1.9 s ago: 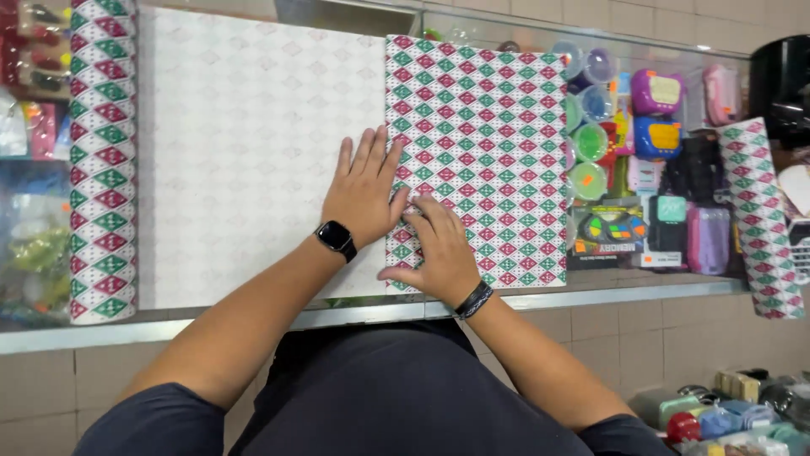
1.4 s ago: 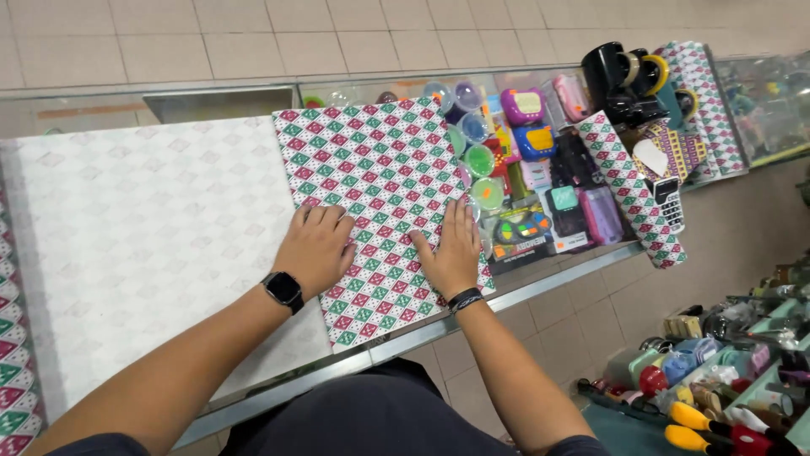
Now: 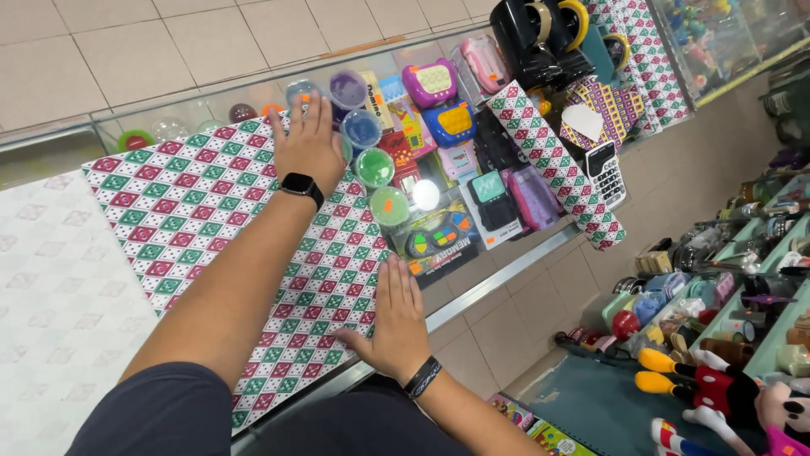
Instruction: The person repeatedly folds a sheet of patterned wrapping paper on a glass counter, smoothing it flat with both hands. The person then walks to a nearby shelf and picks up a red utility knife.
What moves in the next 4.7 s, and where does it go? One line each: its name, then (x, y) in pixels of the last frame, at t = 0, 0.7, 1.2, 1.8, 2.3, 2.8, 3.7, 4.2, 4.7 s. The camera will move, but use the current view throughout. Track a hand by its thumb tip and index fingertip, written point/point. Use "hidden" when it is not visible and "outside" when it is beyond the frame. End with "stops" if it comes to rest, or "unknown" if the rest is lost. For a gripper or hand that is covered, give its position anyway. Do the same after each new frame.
long diamond-patterned wrapping paper sheet on its roll: (259, 260) (279, 257) (286, 255) (259, 268) (259, 259) (247, 245) (238, 243) (250, 241) (245, 243)
left hand: (338, 132)/(326, 99) (318, 87)/(311, 56) (300, 72)/(312, 63) (183, 300)/(165, 275) (240, 297)/(221, 252) (241, 273)/(211, 225) (219, 209)/(161, 143) (202, 201)/(160, 141) (209, 203)/(165, 140)
right hand: (333, 333)/(383, 263) (412, 373)/(413, 321) (449, 308)/(438, 322) (349, 315)/(345, 311) (222, 381)/(228, 358) (240, 393)/(218, 366) (209, 402)/(209, 360) (199, 308)/(171, 279) (224, 392)/(204, 364)

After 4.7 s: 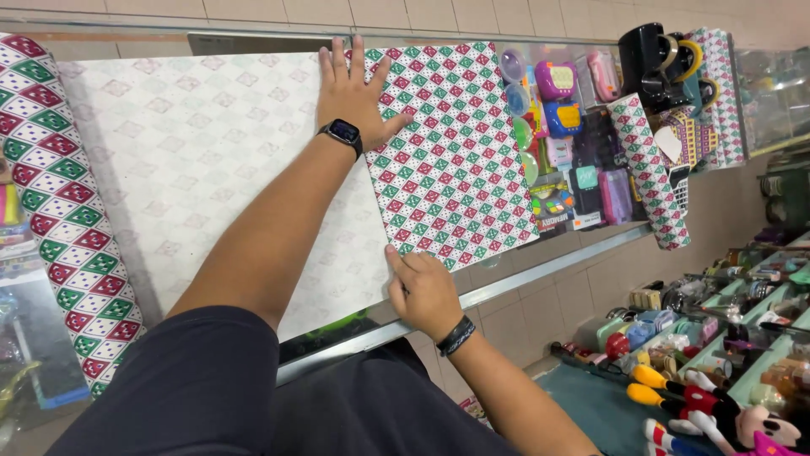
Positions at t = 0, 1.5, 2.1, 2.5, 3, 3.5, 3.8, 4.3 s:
long diamond-patterned wrapping paper sheet on its roll: (443, 155) (450, 186) (434, 165) (437, 179) (437, 177) (451, 190) (447, 195) (468, 186)
left hand: (415, 115)/(388, 55) (442, 172)/(426, 130) (494, 169)/(500, 164) (529, 167)/(517, 129) (520, 116)/(509, 89) (507, 63)/(494, 35) (504, 58)/(489, 33) (513, 67)/(505, 60)
right hand: (397, 274)/(387, 246) (482, 207)/(516, 182) (491, 236)/(511, 178) (526, 273)/(520, 210) (550, 277)/(536, 246) (562, 282)/(545, 267) (583, 273)/(577, 290) (571, 245)/(561, 266)

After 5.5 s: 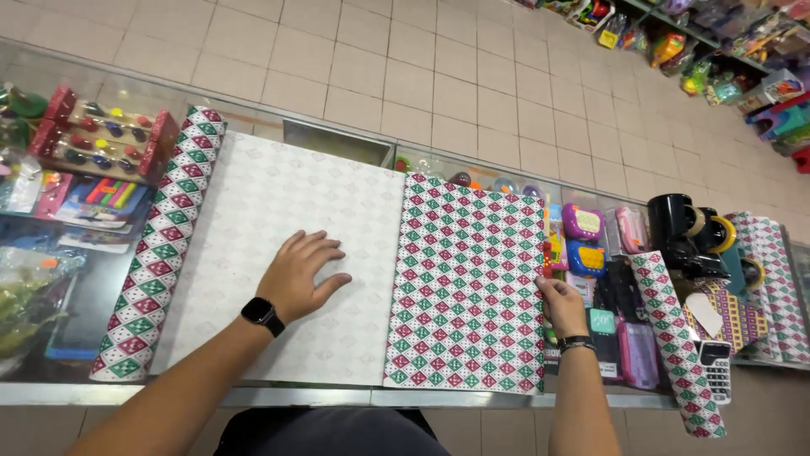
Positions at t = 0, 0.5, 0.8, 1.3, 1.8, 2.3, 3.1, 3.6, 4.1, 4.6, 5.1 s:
long diamond-patterned wrapping paper sheet on its roll: (462, 285) (528, 285) (554, 288) (553, 288) (563, 293) (583, 289) (509, 284) (475, 271) (477, 266) (481, 258) (472, 263)
left hand: (350, 274)/(342, 256) (347, 245)/(335, 229) (322, 247)/(304, 233) (269, 241)/(242, 228) (320, 262)/(276, 220) (369, 304)/(374, 251) (432, 295)/(426, 259) (411, 286)/(426, 251) (407, 283)/(428, 252) (410, 279)/(427, 248) (411, 277)/(428, 247)
right hand: (540, 282)/(539, 287) (588, 280)/(588, 283) (607, 278)/(606, 286) (604, 275)/(607, 282) (616, 281)/(614, 288) (668, 271)/(678, 288) (493, 242)/(504, 241) (462, 274)/(471, 285) (581, 388)/(580, 379) (561, 394)/(579, 374) (573, 387)/(576, 372)

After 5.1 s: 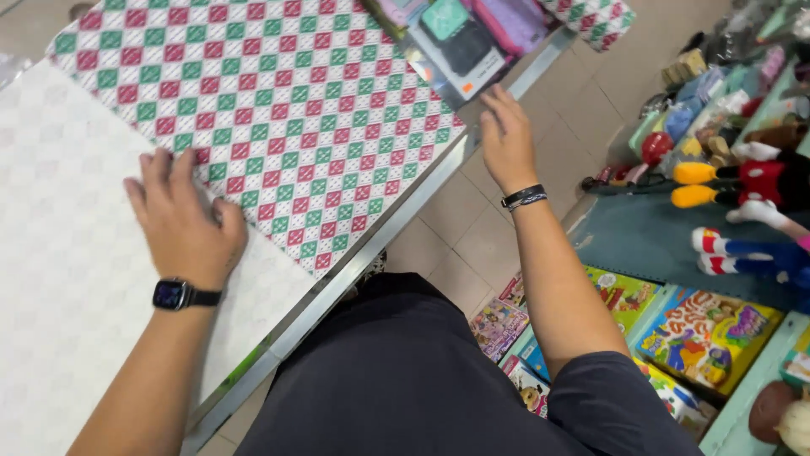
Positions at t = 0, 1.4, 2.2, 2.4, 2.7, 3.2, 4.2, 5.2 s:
long diamond-patterned wrapping paper sheet on its roll: (266, 108) (259, 97) (301, 87) (320, 93) (325, 73) (315, 75) (317, 77) (336, 68)
left hand: (216, 204)/(190, 152) (273, 163)/(183, 128) (265, 120)/(183, 103) (250, 98)/(163, 109) (247, 84)/(160, 100) (314, 86)/(189, 77) (306, 81)/(194, 80) (246, 98)/(219, 64)
right hand: (487, 115)/(481, 96) (308, 224)/(295, 162) (377, 86)/(325, 30) (419, 117)/(372, 64) (500, 150)/(439, 107) (389, 55)/outside (347, 37)/outside (307, 201)/(271, 141)

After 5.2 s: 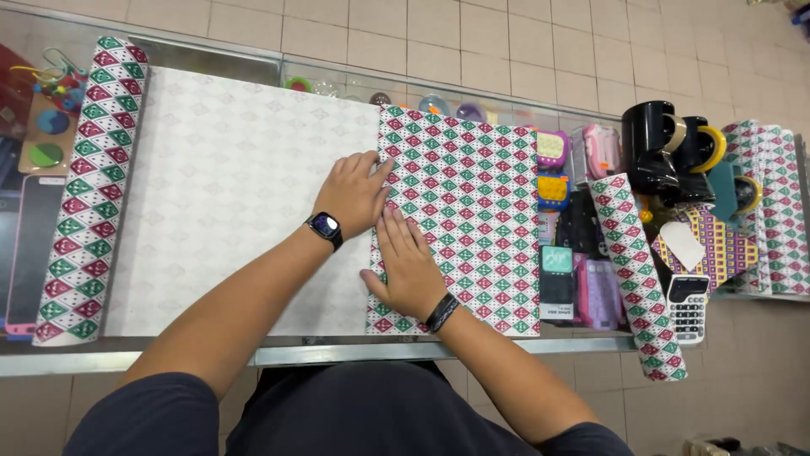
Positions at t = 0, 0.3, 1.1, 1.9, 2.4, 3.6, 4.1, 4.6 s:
long diamond-patterned wrapping paper sheet on its roll: (453, 222) (455, 223) (443, 228) (418, 214) (406, 220) (430, 226) (442, 214) (442, 214)
left hand: (388, 189)/(393, 163) (411, 177)/(397, 139) (435, 205)/(445, 192) (514, 236)/(531, 222) (533, 220)/(532, 184) (541, 111)/(544, 92) (444, 103)/(455, 110) (358, 181)/(385, 173)
right hand: (359, 273)/(377, 222) (364, 294)/(368, 250) (464, 247)/(520, 230) (451, 260)/(524, 233) (456, 288)/(525, 256) (483, 366)/(530, 333) (630, 392)/(584, 334) (667, 361)/(592, 275)

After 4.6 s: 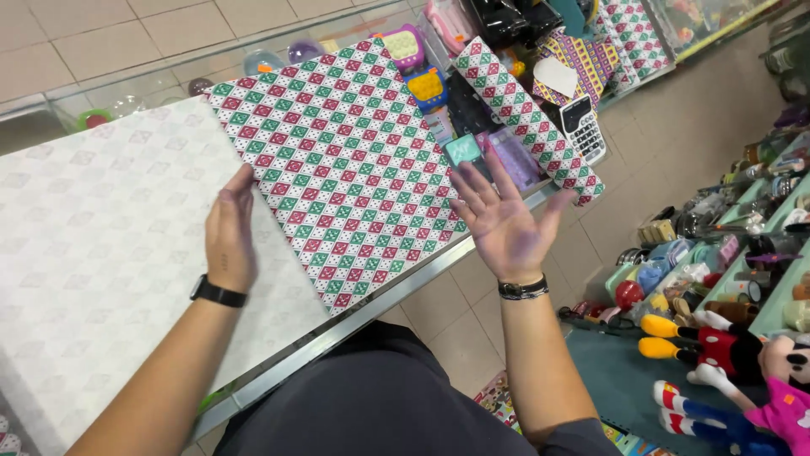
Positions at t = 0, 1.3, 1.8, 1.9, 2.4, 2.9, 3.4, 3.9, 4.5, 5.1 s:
long diamond-patterned wrapping paper sheet on its roll: (335, 171) (343, 162) (340, 159) (334, 160) (331, 173) (320, 167) (318, 172) (360, 172) (364, 169) (374, 170)
left hand: (221, 191)/(249, 167) (342, 230)/(317, 196) (385, 205)/(389, 181) (410, 182)/(417, 162) (430, 114)/(405, 84) (382, 32)/(364, 7) (374, 15)/(371, 9) (285, 114)/(292, 106) (327, 221)/(322, 211) (333, 228)/(334, 222)
right hand: (573, 195)/(487, 155) (413, 205)/(424, 140) (422, 213)/(420, 147) (422, 213)/(422, 149) (428, 230)/(440, 168) (451, 250)/(461, 191) (496, 275)/(486, 232) (478, 244)/(477, 181) (424, 113)/(424, 103) (424, 109)/(442, 132)

